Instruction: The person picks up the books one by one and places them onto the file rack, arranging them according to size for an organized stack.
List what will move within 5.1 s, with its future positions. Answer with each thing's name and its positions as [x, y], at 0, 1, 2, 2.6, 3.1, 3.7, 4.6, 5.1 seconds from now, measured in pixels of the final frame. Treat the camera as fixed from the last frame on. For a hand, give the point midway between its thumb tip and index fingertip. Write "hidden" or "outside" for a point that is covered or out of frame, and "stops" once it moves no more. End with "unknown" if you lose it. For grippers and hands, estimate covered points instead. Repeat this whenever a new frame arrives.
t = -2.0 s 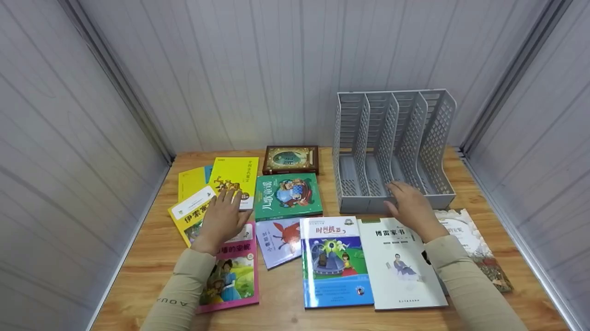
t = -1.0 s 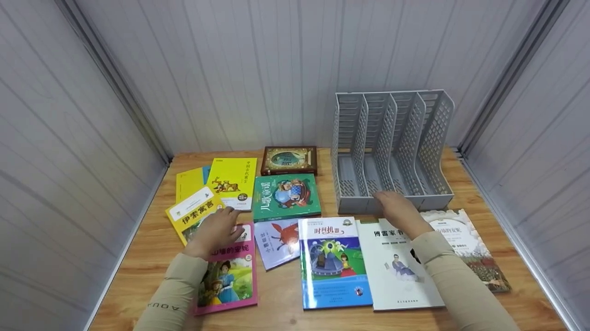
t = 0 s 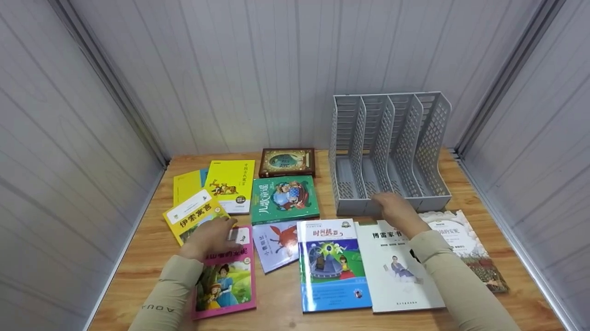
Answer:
pink illustrated book: [226, 270] [226, 270] [225, 271] [219, 270] [217, 270] [219, 258] [242, 213] [254, 201]
left hand: [238, 233] [235, 245] [230, 238] [221, 237] [219, 237] [215, 225] [218, 196] [227, 188]

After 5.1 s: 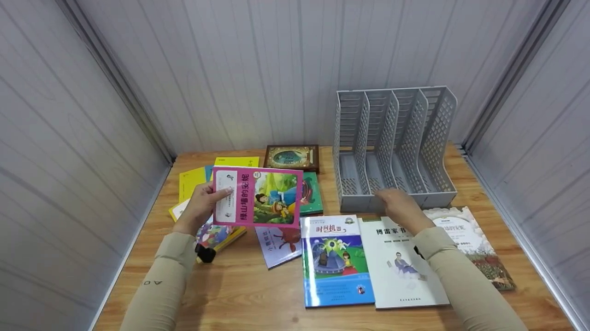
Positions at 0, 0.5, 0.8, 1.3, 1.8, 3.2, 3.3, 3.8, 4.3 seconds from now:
pink illustrated book: [257, 197] [266, 190] [274, 189] [286, 186] [299, 184] [331, 184] [332, 185] [336, 184] [339, 177]
left hand: [231, 184] [239, 181] [245, 181] [256, 180] [269, 179] [297, 179] [299, 179] [303, 180] [305, 171]
right hand: [378, 196] [378, 196] [374, 193] [363, 186] [349, 191] [330, 193] [331, 193] [333, 188] [336, 179]

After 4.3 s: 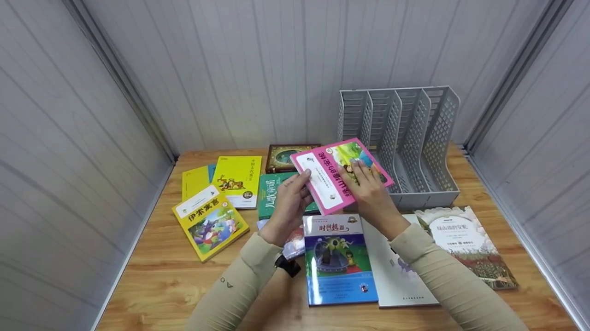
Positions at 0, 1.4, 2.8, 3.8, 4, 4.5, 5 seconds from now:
pink illustrated book: [342, 176] [362, 133] [360, 141] [350, 147] [349, 147] [348, 149] [348, 152]
left hand: [308, 169] [268, 180] [236, 188] [224, 191] [224, 191] [221, 191] [214, 194]
right hand: [340, 178] [363, 153] [356, 159] [344, 161] [344, 161] [343, 162] [341, 167]

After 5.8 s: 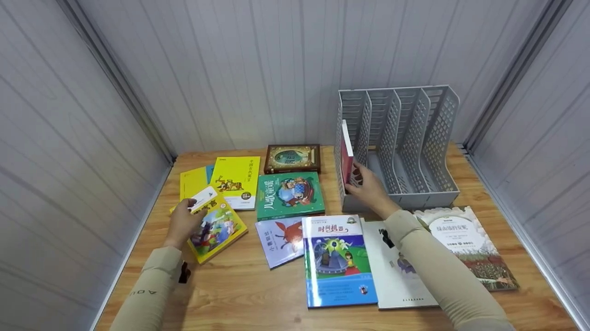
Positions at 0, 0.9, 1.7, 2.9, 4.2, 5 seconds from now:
yellow book with colorful cartoon cover and white top band: [209, 222] [209, 222] [209, 223] [208, 221] [214, 205] [220, 190]
left hand: [197, 203] [179, 214] [185, 214] [181, 208] [184, 190] [189, 181]
right hand: [347, 172] [364, 184] [362, 193] stops

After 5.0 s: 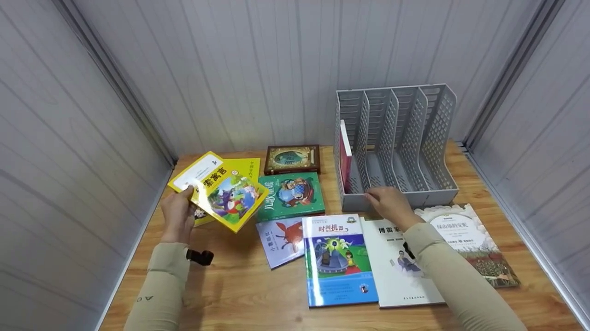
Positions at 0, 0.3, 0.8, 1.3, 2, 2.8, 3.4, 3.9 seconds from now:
yellow book with colorful cartoon cover and white top band: [219, 191] [226, 187] [240, 183] [258, 184] [280, 186] [300, 181] [302, 175] [307, 174]
left hand: [189, 183] [195, 180] [207, 176] [224, 177] [244, 178] [267, 177] [280, 176] [291, 178]
right hand: [362, 193] [362, 190] [366, 182] [364, 174] [342, 180] [317, 197] [310, 202] [316, 195]

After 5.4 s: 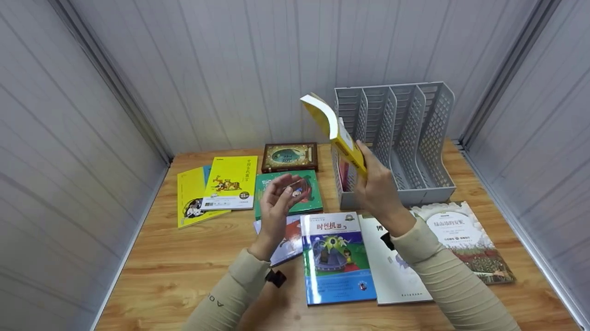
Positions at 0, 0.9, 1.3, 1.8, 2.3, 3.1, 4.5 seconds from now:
yellow book with colorful cartoon cover and white top band: [336, 134] [358, 122] [364, 120] [366, 128] [363, 134] [354, 138] [348, 143]
left hand: [289, 180] [303, 193] [311, 206] [319, 221] [321, 226] stops
right hand: [357, 155] [372, 143] [372, 142] [370, 147] [364, 150] [353, 151] [345, 158]

